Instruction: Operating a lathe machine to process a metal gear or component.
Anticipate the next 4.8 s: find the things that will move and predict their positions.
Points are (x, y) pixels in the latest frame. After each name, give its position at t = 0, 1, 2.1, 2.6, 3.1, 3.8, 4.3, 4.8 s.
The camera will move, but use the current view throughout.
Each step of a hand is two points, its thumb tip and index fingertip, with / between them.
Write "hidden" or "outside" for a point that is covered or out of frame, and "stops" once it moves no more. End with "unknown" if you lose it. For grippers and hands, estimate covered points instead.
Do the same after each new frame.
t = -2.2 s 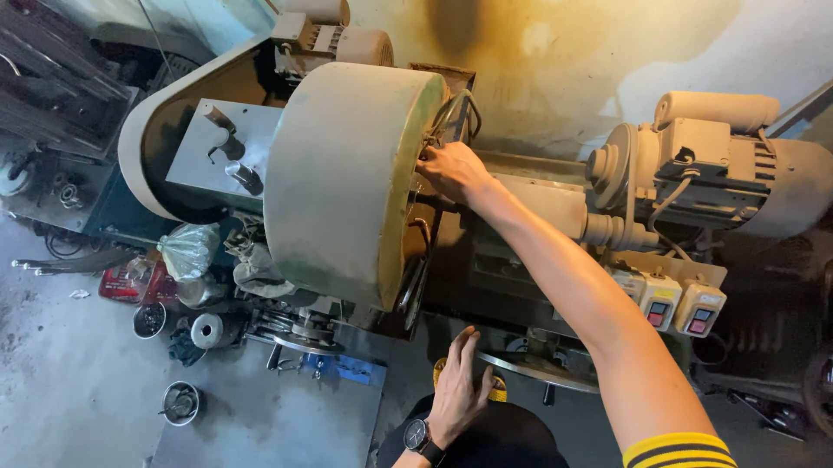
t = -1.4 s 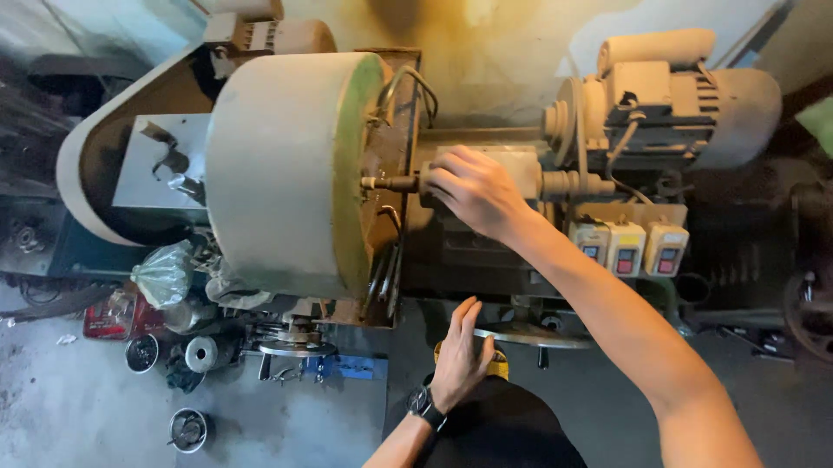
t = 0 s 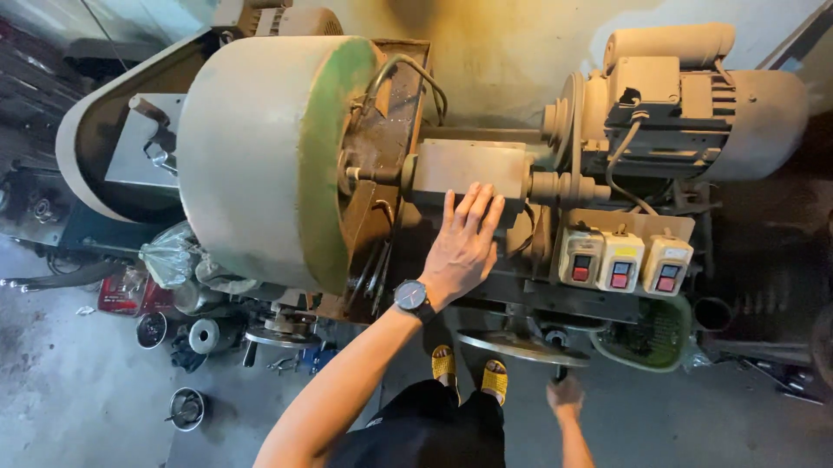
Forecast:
grinding spindle carriage with motor and switches: (471, 173) (454, 174) (449, 171) (460, 173) (445, 175) (460, 173) (446, 174) (450, 177)
left hand: (491, 245)/(499, 197) (485, 245)/(482, 199) (475, 250)/(476, 201) (487, 252)/(489, 202) (471, 254)/(469, 202) (488, 257)/(487, 205) (478, 256)/(472, 205) (488, 256)/(487, 205)
right hand: (551, 375)/(557, 381) (527, 381)/(529, 389) (491, 373)/(492, 377) (566, 383)/(572, 389) (453, 362)/(457, 370) (565, 380)/(573, 391) (452, 361)/(454, 373) (565, 388)/(557, 396)

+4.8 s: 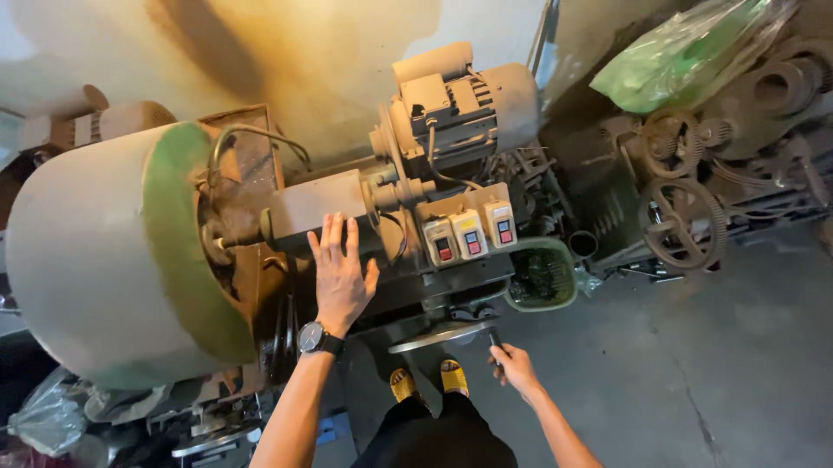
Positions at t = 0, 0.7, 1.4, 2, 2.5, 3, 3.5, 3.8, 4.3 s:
large handwheel with crank handle: (442, 334) (451, 339) (458, 334) (458, 334) (451, 350) (441, 337) (432, 343) (431, 327) (445, 315)
grinding spindle carriage with motor and switches: (319, 208) (336, 206) (339, 199) (339, 199) (335, 214) (343, 208) (343, 206) (374, 192) (400, 181)
left hand: (374, 262)/(351, 219) (394, 269)/(362, 217) (470, 290)/(463, 248) (472, 292)/(451, 248) (366, 266)/(342, 227) (380, 261)/(352, 222) (386, 259)/(354, 222) (416, 244)/(384, 205) (420, 302)/(398, 268)
right hand: (493, 347)/(491, 358) (442, 361)/(454, 362) (509, 286)/(499, 248) (508, 274)/(511, 242) (433, 366)/(440, 354) (430, 375)/(428, 389) (392, 352)/(395, 350) (438, 370)/(440, 368) (453, 365)/(446, 362)

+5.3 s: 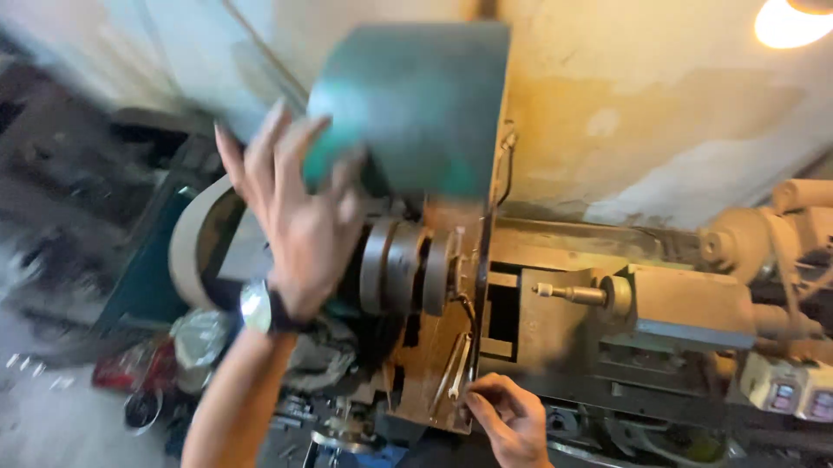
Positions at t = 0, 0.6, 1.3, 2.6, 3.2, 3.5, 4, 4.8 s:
green-grey curved chuck guard: (410, 110) (455, 99) (453, 133) stops
cylindrical steel plug gauge: hidden hidden (299, 271) (464, 276) (469, 272) (466, 272) (461, 279) (464, 272)
round steel lathe chuck: (410, 269) (410, 269) (410, 269) (397, 275) (399, 274) (401, 271) (393, 277) (405, 268)
left hand: (344, 170)/(358, 168) (478, 88)/(472, 47) (312, 277)/(293, 265) (386, 237)/(392, 227) (388, 238)/(396, 232) (388, 237)/(396, 230) (383, 250)/(384, 228) (382, 248)/(365, 221)
right hand: (473, 398)/(471, 392) (487, 369)/(483, 358) (436, 339)/(437, 318) (457, 289)/(463, 274) (460, 284)/(465, 269) (458, 283)/(462, 270) (467, 226)/(432, 237) (479, 238)/(470, 233)

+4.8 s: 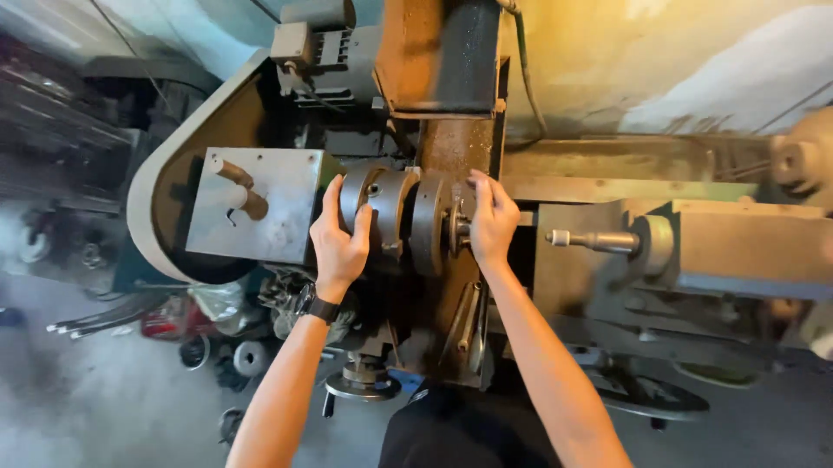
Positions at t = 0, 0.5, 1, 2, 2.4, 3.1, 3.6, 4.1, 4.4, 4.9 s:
cylindrical steel plug gauge: (465, 227) (462, 232) (462, 232) (455, 243) (496, 210) (492, 214) (505, 223) (500, 186) (337, 250) (310, 248)
round steel lathe chuck: (404, 220) (419, 215) (425, 211) (409, 211) stops
long thin metal rod: (454, 322) (454, 322) (454, 322) (425, 326) (423, 312) (421, 312) (426, 332) (458, 323) stops
left hand: (363, 209)/(338, 178) (369, 206)/(344, 177) (370, 209)/(344, 179) (418, 249)/(419, 229) (485, 216)/(488, 212) (477, 219)/(479, 218) (492, 221)/(486, 214) (503, 202)/(504, 181) (348, 252)/(329, 238) (283, 216)/(222, 199)
right hand: (484, 181)/(474, 174) (471, 375)/(495, 351) (471, 343)/(487, 347) (441, 354)/(412, 342) (418, 318)/(411, 303) (423, 317)/(412, 307) (453, 380)/(428, 378) (477, 344)/(488, 323) (476, 371)/(483, 343) (491, 391)/(487, 367)

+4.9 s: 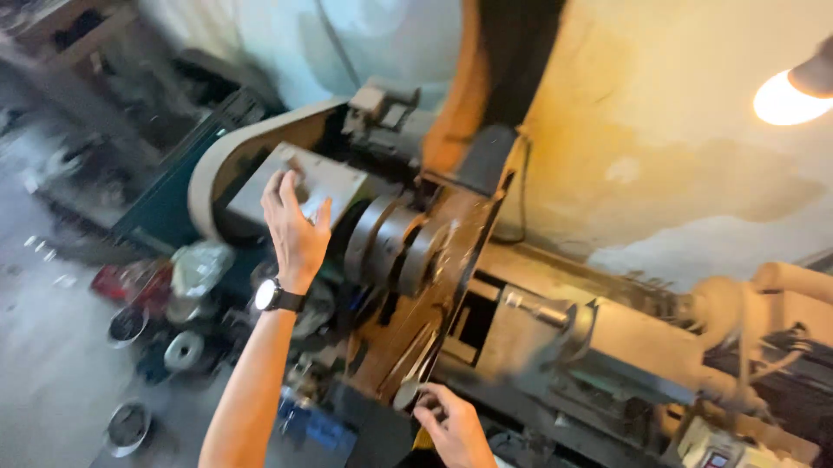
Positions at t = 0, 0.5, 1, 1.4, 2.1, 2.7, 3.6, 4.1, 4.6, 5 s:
green-grey curved chuck guard: (492, 85) (503, 65) (452, 50) (397, 250) (389, 238) stops
cylindrical steel plug gauge: (332, 230) (313, 222) stops
left hand: (326, 201)/(293, 172) outside (454, 82)/(454, 21) (360, 351)/(323, 294) (440, 437)/(445, 414) outside outside/(537, 465) (527, 462)/(530, 454) outside (624, 417)/(625, 378)
right hand: (421, 413)/(424, 392) (470, 399)/(477, 384) (458, 408)/(462, 393) (438, 397)/(440, 387) (491, 443)/(495, 442) outside outside outside unknown

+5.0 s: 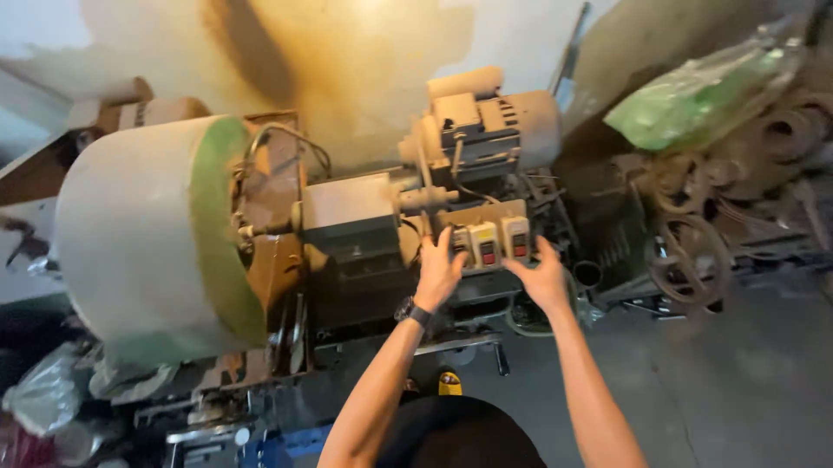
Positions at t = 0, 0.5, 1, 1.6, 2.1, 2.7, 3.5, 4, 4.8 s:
left hand: (460, 255)/(445, 226) (462, 248)/(454, 226) (459, 249)/(451, 224) (403, 252)/(398, 222) (394, 250)/(384, 208) (390, 249)/(380, 211) stops
right hand: (509, 263)/(533, 242) (489, 245)/(526, 229) (519, 237)/(528, 231) (514, 335)/(520, 340) (495, 356)/(505, 364) (484, 365)/(490, 374) (466, 368)/(470, 371) (483, 366)/(487, 373) (476, 367)/(479, 368)

